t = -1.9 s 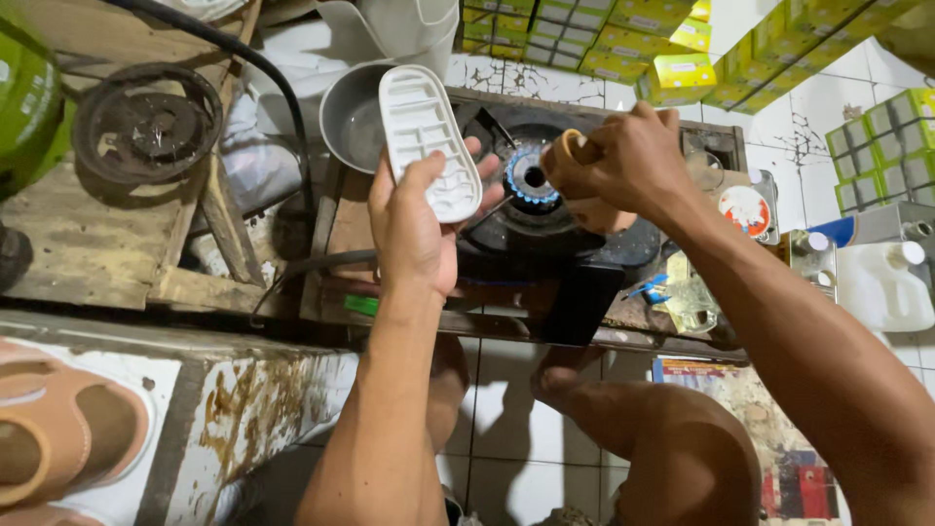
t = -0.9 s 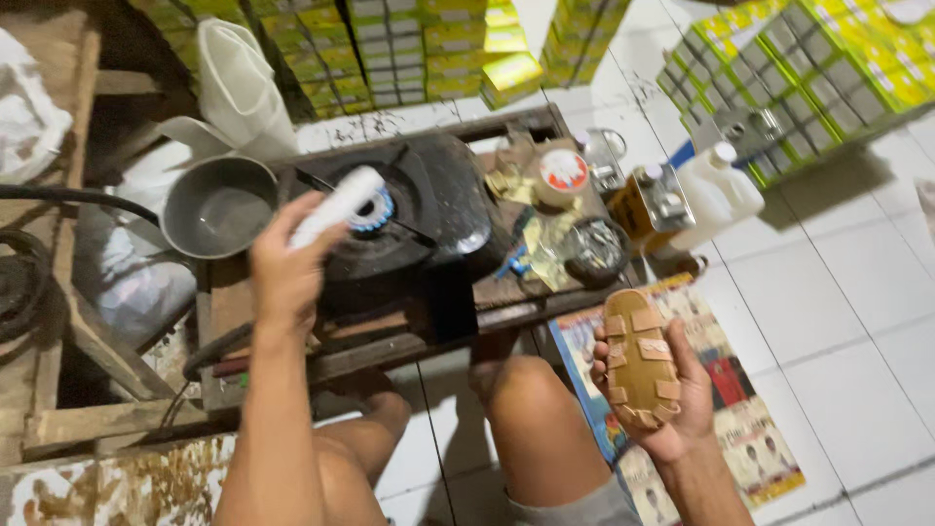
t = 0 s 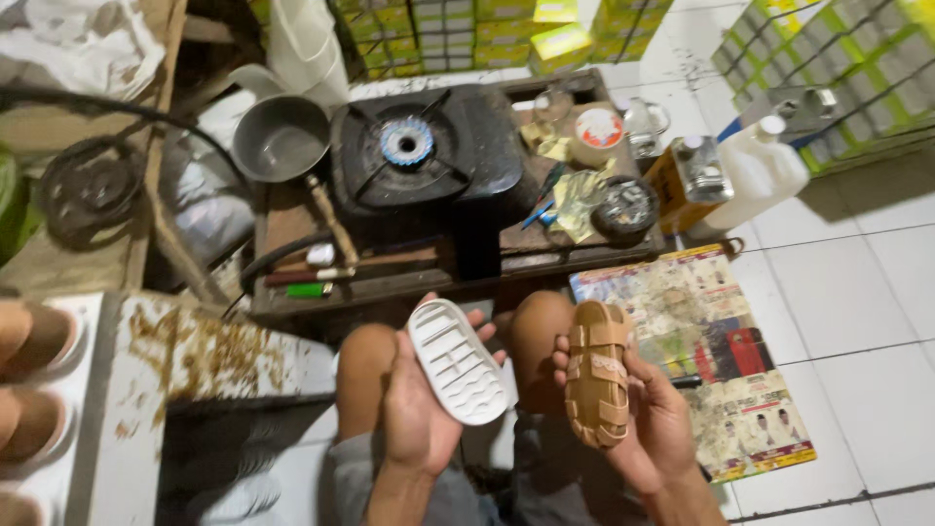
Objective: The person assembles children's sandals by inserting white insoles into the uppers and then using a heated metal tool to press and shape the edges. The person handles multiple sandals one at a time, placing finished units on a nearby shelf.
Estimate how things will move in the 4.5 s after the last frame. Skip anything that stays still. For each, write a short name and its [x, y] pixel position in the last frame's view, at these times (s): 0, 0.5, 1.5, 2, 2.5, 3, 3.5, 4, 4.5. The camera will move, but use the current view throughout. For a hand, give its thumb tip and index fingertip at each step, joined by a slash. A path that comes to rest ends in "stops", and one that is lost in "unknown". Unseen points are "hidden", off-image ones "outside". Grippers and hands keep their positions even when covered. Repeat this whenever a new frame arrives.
white sandal sole: [456, 361] [480, 377] [450, 406] [451, 436] [451, 444] [449, 443] [449, 444] [451, 451] [453, 461]
peach sandal upper on wooden last: [598, 374] [530, 396] [481, 450] [482, 489] [483, 498] [479, 495] [480, 495] [492, 492] [497, 489]
left hand: [399, 332]/[441, 295] [448, 378]/[473, 328] [416, 430]/[449, 379] [410, 476]/[448, 416] [406, 486]/[446, 425] [404, 484]/[446, 426] [404, 483]/[446, 428] [408, 482]/[448, 428] [421, 493]/[449, 436]
right hand: [628, 356]/[583, 334] [516, 439]/[559, 361] [460, 483]/[502, 411] outside/[498, 443] outside/[507, 444] outside/[493, 446] outside/[504, 455] [543, 463]/[495, 445] outside/[526, 448]

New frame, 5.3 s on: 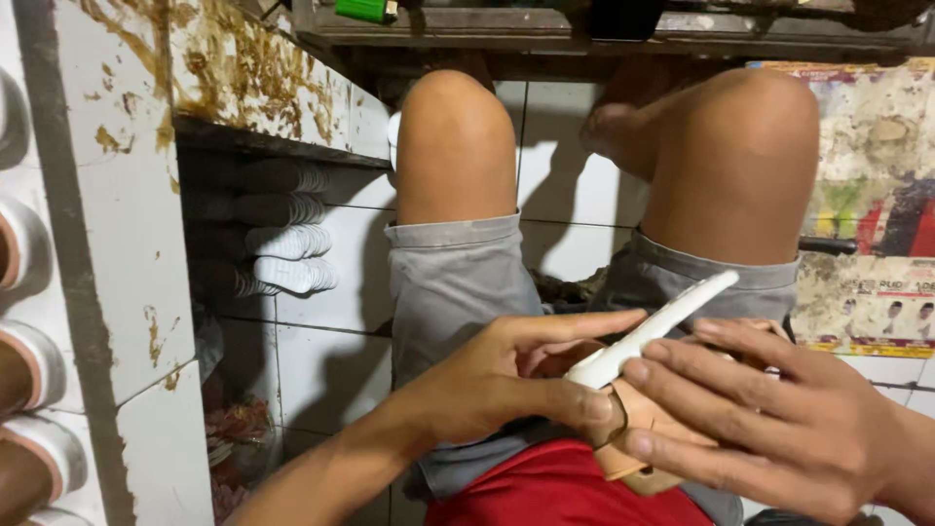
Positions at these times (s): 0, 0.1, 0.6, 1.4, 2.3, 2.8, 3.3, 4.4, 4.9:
white sandal sole: [653, 330] [673, 336] [623, 379] [623, 364] [655, 352] [663, 180] [637, 146] [649, 294] [662, 317]
peach sandal upper on wooden last: [665, 416] [679, 414] [646, 445] [628, 434] [623, 402] [667, 134] [656, 106] [601, 309] [617, 343]
left hand: [594, 404]/[634, 325] [600, 420]/[638, 322] [592, 387]/[644, 358] [574, 377]/[608, 378] [628, 391]/[624, 306] [672, 211]/[670, 84] [693, 162]/[688, 61] [569, 255]/[606, 209] [606, 325]/[626, 263]
right hand: [694, 447]/[654, 412] [711, 436]/[699, 389] [679, 458]/[688, 385] [643, 441]/[670, 379] [675, 447]/[622, 359] [669, 251]/[751, 164] [700, 163]/[729, 102] [594, 394]/[640, 295] [676, 334]/[685, 268]

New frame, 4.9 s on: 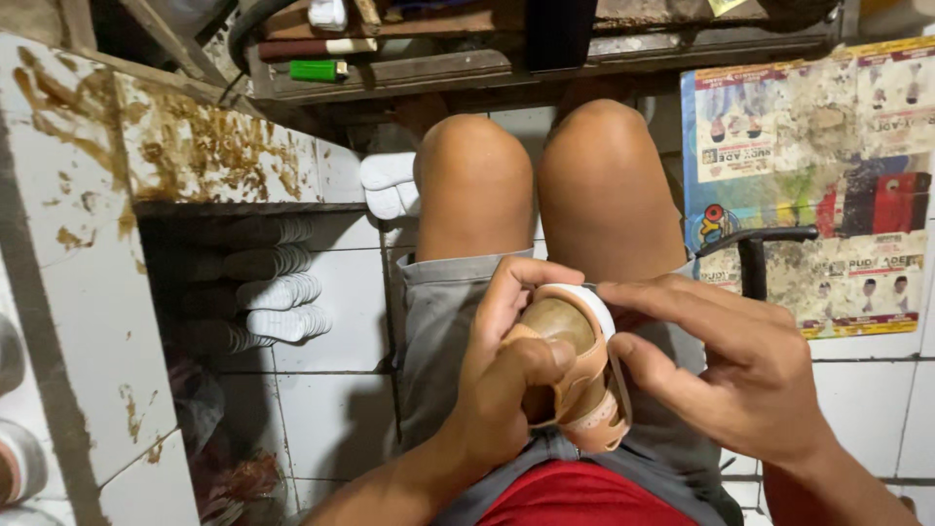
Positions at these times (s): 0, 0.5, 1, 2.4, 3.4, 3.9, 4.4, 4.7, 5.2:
white sandal sole: [606, 336] [604, 329] [608, 313] [618, 319] [617, 306] [627, 315] [633, 317] [630, 303] [732, 417]
peach sandal upper on wooden last: [568, 365] [569, 364] [570, 344] [579, 332] [582, 328] [592, 327] [594, 325] [590, 316] [677, 456]
black cobbler's hammer: [752, 256] [752, 256] [752, 256] [781, 293] [755, 343] [768, 375] [780, 392] [783, 408] [826, 391]
left hand: [551, 351]/[570, 287] [566, 355]/[570, 291] [582, 338]/[574, 266] [576, 307]/[587, 255] [577, 287]/[591, 253] [583, 281]/[598, 251] [563, 267]/[590, 238] [534, 249]/[568, 228] [631, 453]/[662, 404]
right hand: [624, 350]/[621, 287] [620, 332]/[604, 289] [640, 339]/[621, 292] [740, 291]/[681, 277] [662, 351]/[642, 307] [680, 390]/[660, 345] [698, 410]/[666, 378] [719, 417]/[677, 378] [793, 372]/[709, 333]

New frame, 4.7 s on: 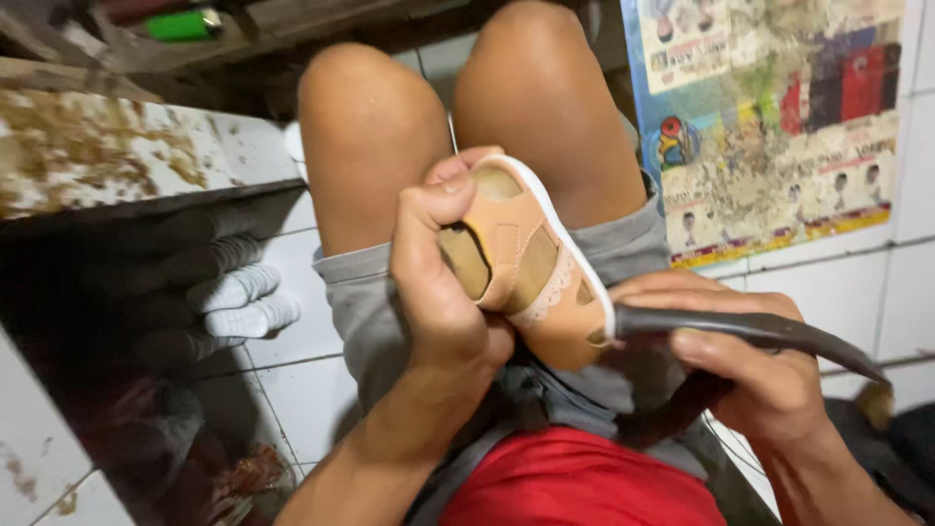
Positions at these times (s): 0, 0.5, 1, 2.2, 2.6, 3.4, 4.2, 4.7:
white sandal sole: [568, 241] [689, 353] [570, 256] [574, 254] [564, 228] [549, 218] [562, 237] [548, 199]
peach sandal upper on wooden last: [526, 263] [633, 406] [546, 293] [521, 283] [514, 269] [498, 254] [508, 271] [507, 258]
black cobbler's hammer: [745, 333] [787, 307] [711, 169] [754, 286] [725, 292] [711, 314] [726, 254] [716, 208]
left hand: [447, 195]/[487, 164] [579, 414]/[615, 349] [580, 337]/[553, 262] [516, 235]/[541, 232] [515, 223]/[534, 216] [511, 217]/[517, 207] [522, 228]/[521, 205] [536, 240]/[527, 218]
right hand: [680, 350]/[634, 314] [754, 290]/[663, 259] [678, 218]/[611, 234] [659, 326]/[622, 292] [645, 326]/[608, 295] [629, 333]/[599, 286] [637, 284]/[606, 257] [654, 250]/[600, 233]

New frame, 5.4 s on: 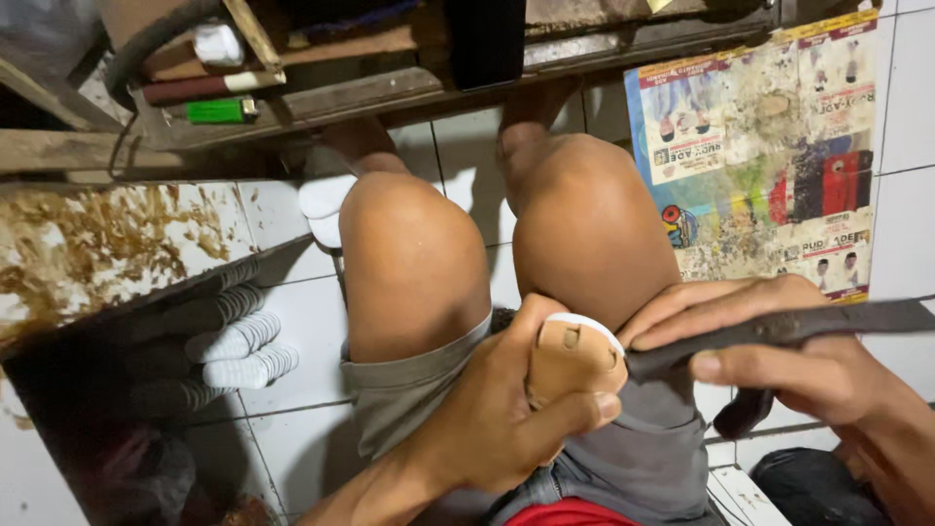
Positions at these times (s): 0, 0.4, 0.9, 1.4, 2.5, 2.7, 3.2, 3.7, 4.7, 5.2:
white sandal sole: [595, 326] [600, 347] [593, 341] [522, 265] [527, 282] [532, 274] [565, 300] [553, 321] [551, 300] [566, 324]
peach sandal upper on wooden last: [574, 365] [590, 381] [577, 374] [466, 298] [477, 309] [481, 306] [522, 328] [511, 343] [516, 342] [524, 355]
black cobbler's hammer: [774, 330] [776, 326] [779, 348] [735, 401] [731, 407] [719, 380] [747, 362] [721, 368] [709, 332] [716, 335]
left hand: [608, 405]/[590, 353] [614, 412]/[589, 350] [594, 422]/[576, 362] [460, 297]/[403, 229] [525, 322]/[404, 248] [538, 326]/[417, 243] [572, 377]/[479, 240] [508, 338]/[504, 260] [529, 332]/[530, 265] [533, 352]/[535, 272]
right hand: [707, 372]/[645, 349] [698, 378]/[650, 362] [704, 385]/[652, 357] [685, 374]/[622, 323] [639, 397]/[609, 355] [655, 385]/[608, 350] [678, 386]/[634, 354] [631, 380]/[608, 350] [639, 358]/[603, 326] [674, 345]/[622, 312]

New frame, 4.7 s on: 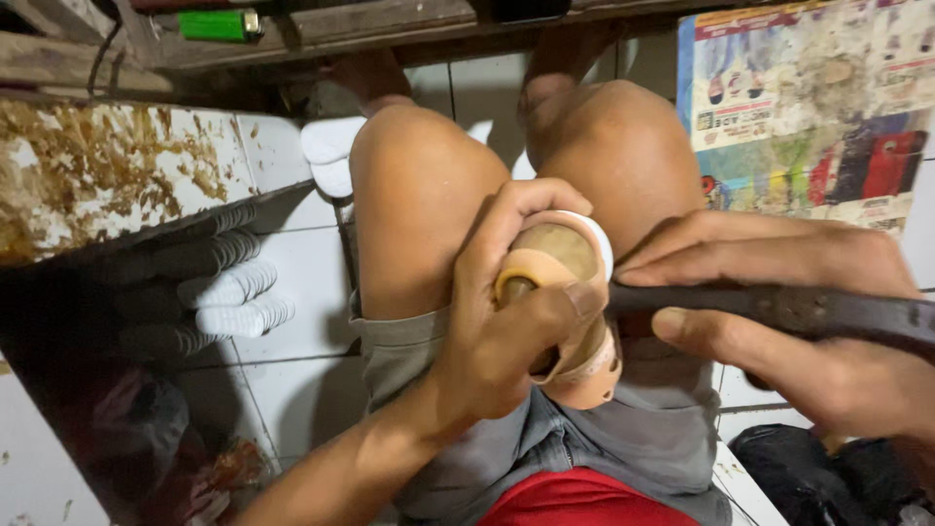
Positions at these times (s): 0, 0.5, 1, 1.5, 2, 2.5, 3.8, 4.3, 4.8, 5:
white sandal sole: [603, 263] [617, 291] [612, 274] [698, 312] [738, 315] [707, 384] [814, 252] [812, 236] [690, 301] [672, 284]
peach sandal upper on wooden last: [558, 307] [566, 322] [592, 348] [711, 385] [732, 389] [696, 449] [840, 197] [823, 180] [763, 303] [703, 344]
black cobbler's hammer: [789, 310] [795, 314] [839, 287] [738, 215] [869, 334] stops
left hand: [577, 297]/[579, 222] [579, 319]/[584, 230] [660, 441]/[634, 250] [775, 512]/[715, 271] [800, 503]/[757, 264] outside/[754, 400] [809, 309]/[866, 173] [774, 293]/[812, 167] [767, 448]/[755, 193] [752, 433]/[705, 252]
right hand: [689, 333]/[647, 296] [731, 321]/[669, 282] [763, 278]/[712, 254] [711, 215]/[738, 184] [713, 440]/[809, 369] outside/[712, 326] [837, 245]/[841, 144] [784, 266]/[827, 135] [704, 339]/[721, 244] [668, 348]/[778, 332]

